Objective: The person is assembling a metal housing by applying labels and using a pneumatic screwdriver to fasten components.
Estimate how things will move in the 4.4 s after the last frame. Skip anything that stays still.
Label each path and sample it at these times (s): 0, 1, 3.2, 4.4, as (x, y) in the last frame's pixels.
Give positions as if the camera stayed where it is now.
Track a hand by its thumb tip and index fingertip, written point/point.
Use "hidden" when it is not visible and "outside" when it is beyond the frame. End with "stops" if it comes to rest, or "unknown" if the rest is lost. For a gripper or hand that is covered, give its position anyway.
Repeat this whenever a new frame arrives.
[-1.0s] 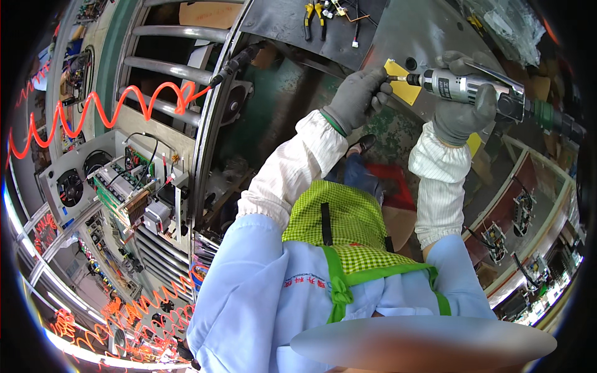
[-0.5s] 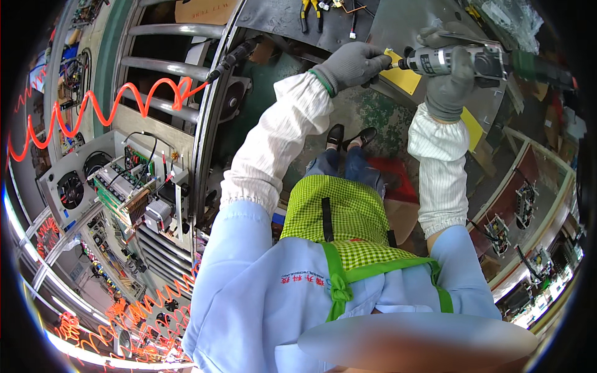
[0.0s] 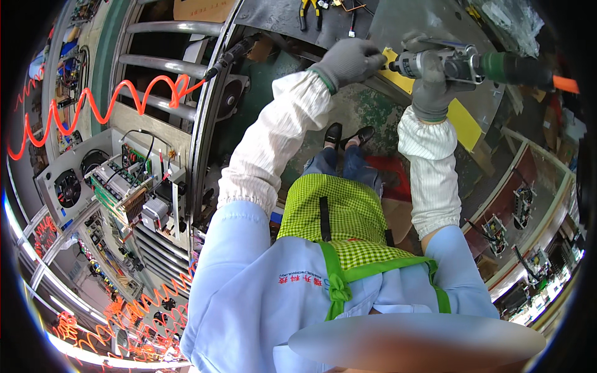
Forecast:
silver and green pneumatic screwdriver with orange hose: (461, 65) (435, 55) (490, 15) (491, 91)
left hand: (383, 64)/(374, 66) (363, 55)/(358, 65) outside (405, 106)/(411, 90)
right hand: (422, 54)/(435, 39) (400, 49)/(411, 34) (467, 9)/(467, 4) (473, 81)/(475, 65)

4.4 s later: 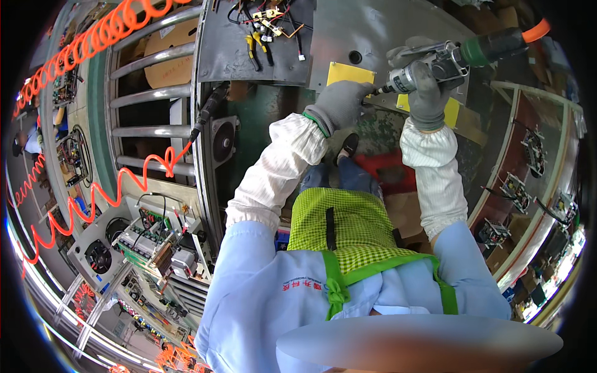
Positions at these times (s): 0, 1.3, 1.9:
silver and green pneumatic screwdriver with orange hose: (442, 66) (432, 102) (427, 96)
left hand: (371, 110)/(373, 91) (344, 100)/(344, 94) (344, 100)/(345, 94)
right hand: (419, 65)/(418, 45) (395, 91)/(403, 71) (391, 86)/(402, 68)

